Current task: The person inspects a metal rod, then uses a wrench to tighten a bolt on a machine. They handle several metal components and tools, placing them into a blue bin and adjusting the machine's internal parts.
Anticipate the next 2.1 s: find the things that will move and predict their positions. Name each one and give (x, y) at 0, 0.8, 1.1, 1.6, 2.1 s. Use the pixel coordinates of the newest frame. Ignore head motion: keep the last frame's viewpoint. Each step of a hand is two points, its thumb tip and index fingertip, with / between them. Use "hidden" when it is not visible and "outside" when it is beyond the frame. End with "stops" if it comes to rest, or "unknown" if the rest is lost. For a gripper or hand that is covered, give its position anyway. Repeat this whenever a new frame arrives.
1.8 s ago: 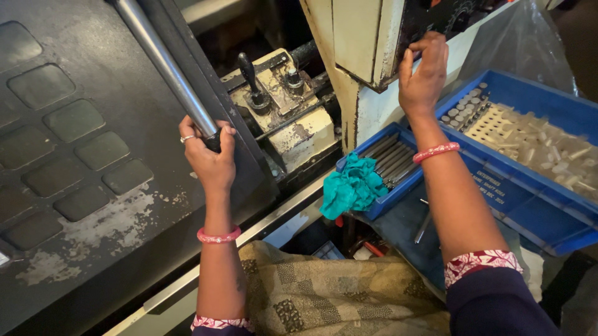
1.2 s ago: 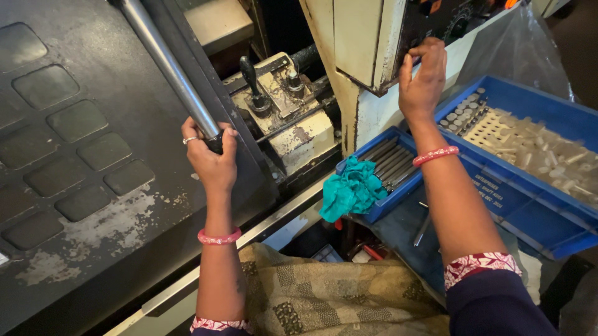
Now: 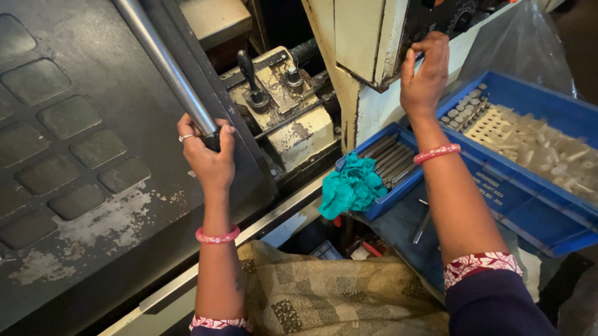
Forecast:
dark sliding machine door with steel handle: (115, 153) (115, 153) (114, 157) (86, 175) (42, 238)
left hand: (226, 124)/(201, 111) (227, 125)/(202, 113) (226, 127)/(201, 115) (197, 148)/(170, 136) (129, 191)/(104, 188)
right hand: (411, 51)/(418, 47) (409, 51)/(417, 47) (408, 52)/(415, 48) (406, 54)/(412, 53) (398, 71)/(398, 61)

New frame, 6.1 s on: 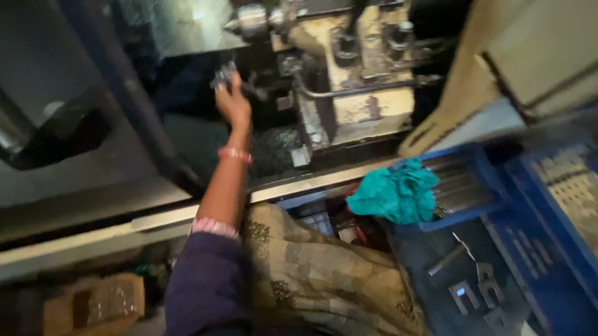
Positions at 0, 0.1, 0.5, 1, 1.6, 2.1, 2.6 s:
slim steel shaft: (446, 260) (446, 260) (446, 260) (446, 260) (446, 260) (457, 280) (469, 302)
slim machined steel shaft: (227, 77) (259, 103) (301, 154) (292, 143) (368, 207) (430, 311) (439, 298)
small metal lathe dog clamp: (222, 77) (251, 100) (308, 150) (293, 138) (366, 189) (458, 281) (500, 294)
left hand: (235, 75)/(233, 77) (263, 100)/(263, 103) (305, 162)/(302, 157) (298, 154)/(300, 147) (369, 208)/(369, 199) (453, 296)/(446, 289) (463, 291)/(462, 277)

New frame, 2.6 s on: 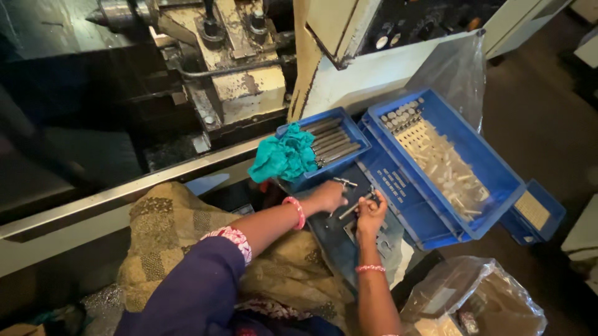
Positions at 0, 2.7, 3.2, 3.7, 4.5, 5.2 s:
slim steel shaft: (353, 208) hidden (112, 30) (86, 22) stops
slim machined steel shaft: (332, 212) (349, 197) stops
small metal lathe dog clamp: (371, 195) hidden hidden (35, 37) (35, 37) hidden
left hand: (348, 202)/(346, 192) (99, 37)/(96, 33) (96, 30)/(99, 32) (108, 30)/(94, 35) outside (44, 52)/outside

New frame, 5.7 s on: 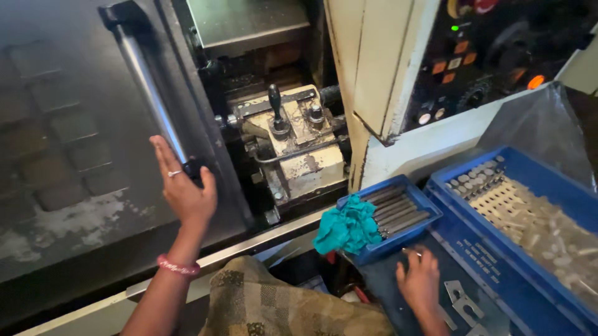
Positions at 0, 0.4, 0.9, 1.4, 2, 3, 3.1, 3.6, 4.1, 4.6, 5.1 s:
dark sliding machine door with steel handle: (93, 159) (150, 150) (194, 260) stops
slim machined steel shaft: (414, 271) (414, 271) (414, 271) (414, 271) (414, 271) (425, 303) (409, 304) (379, 318) (378, 323) (418, 309) (464, 283)
left hand: (202, 169)/(153, 137) (267, 166)/(228, 129) (348, 258)/(330, 217) (341, 277)/(325, 239) (331, 286)/(337, 279) (349, 302)/(350, 292) (357, 305)/(355, 295) (365, 326)/(362, 320) (355, 321)/(348, 316) (359, 317)/(346, 311) (354, 316)/(350, 312)
right hand: (398, 265)/(406, 249) (400, 283)/(408, 267) (394, 297)/(402, 281) (388, 300)/(394, 285) (395, 293)/(397, 280) (420, 289)/(432, 263) (408, 295)/(421, 266) (368, 314)/(373, 312) (380, 325)/(389, 324) (413, 319)/(419, 313) (451, 301)/(470, 294)

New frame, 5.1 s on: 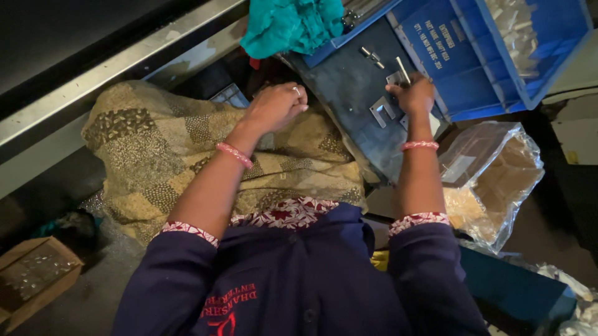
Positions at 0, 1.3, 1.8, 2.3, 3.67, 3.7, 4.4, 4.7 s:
slim machined steel shaft: (403, 72) (321, 97) (301, 101) (294, 103) (285, 98) (284, 98) (298, 105) (303, 109)
flat notched metal snap gauge: (393, 80) (305, 106) (294, 97) (290, 98) (286, 94) (285, 94) (298, 104) (301, 106)
left hand: (305, 109)/(300, 106) (305, 87)/(305, 96) (288, 73)/(296, 81) (288, 74)/(295, 90) (280, 78)/(290, 92) (278, 78)/(289, 92) (300, 84)/(298, 95) (308, 89)/(305, 106)
right hand: (387, 89)/(405, 82) (314, 107)/(315, 107) (303, 110)/(304, 108) (294, 110)/(296, 118) (285, 106)/(289, 115) (283, 105)/(288, 112) (295, 112)/(291, 111) (291, 118)/(293, 107)

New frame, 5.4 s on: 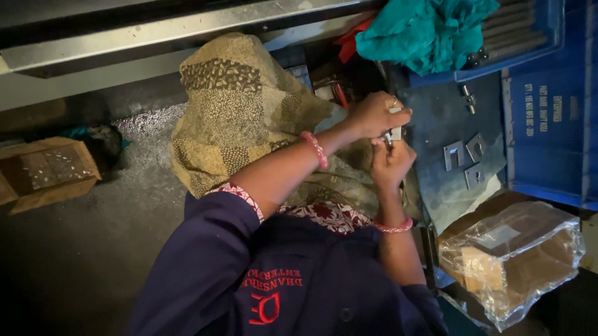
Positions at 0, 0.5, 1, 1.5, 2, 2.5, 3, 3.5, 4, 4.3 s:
slim machined steel shaft: (388, 141) (387, 136) (405, 124) (394, 113) (396, 119) (386, 124) (392, 125) (392, 117) (390, 122) (392, 123)
flat notched metal snap gauge: (394, 127) (392, 123) (378, 83) (382, 96) (390, 113) (384, 119) (393, 110) (396, 109) (395, 114) (397, 114)
left hand: (408, 113)/(392, 122) (402, 105)/(389, 120) (377, 53)/(375, 79) (389, 68)/(381, 91) (403, 90)/(391, 114) (400, 93)/(391, 111) (415, 106)/(400, 108) (406, 97)/(390, 106) (403, 101)/(384, 108) (404, 101)/(384, 107)
right hand: (375, 135)/(382, 142) (376, 132)/(381, 136) (397, 127)/(404, 131) (395, 123)/(401, 115) (396, 126)/(393, 127) (391, 134)/(379, 149) (396, 132)/(383, 145) (397, 123)/(384, 137) (394, 127)/(386, 146) (394, 125)/(386, 134)

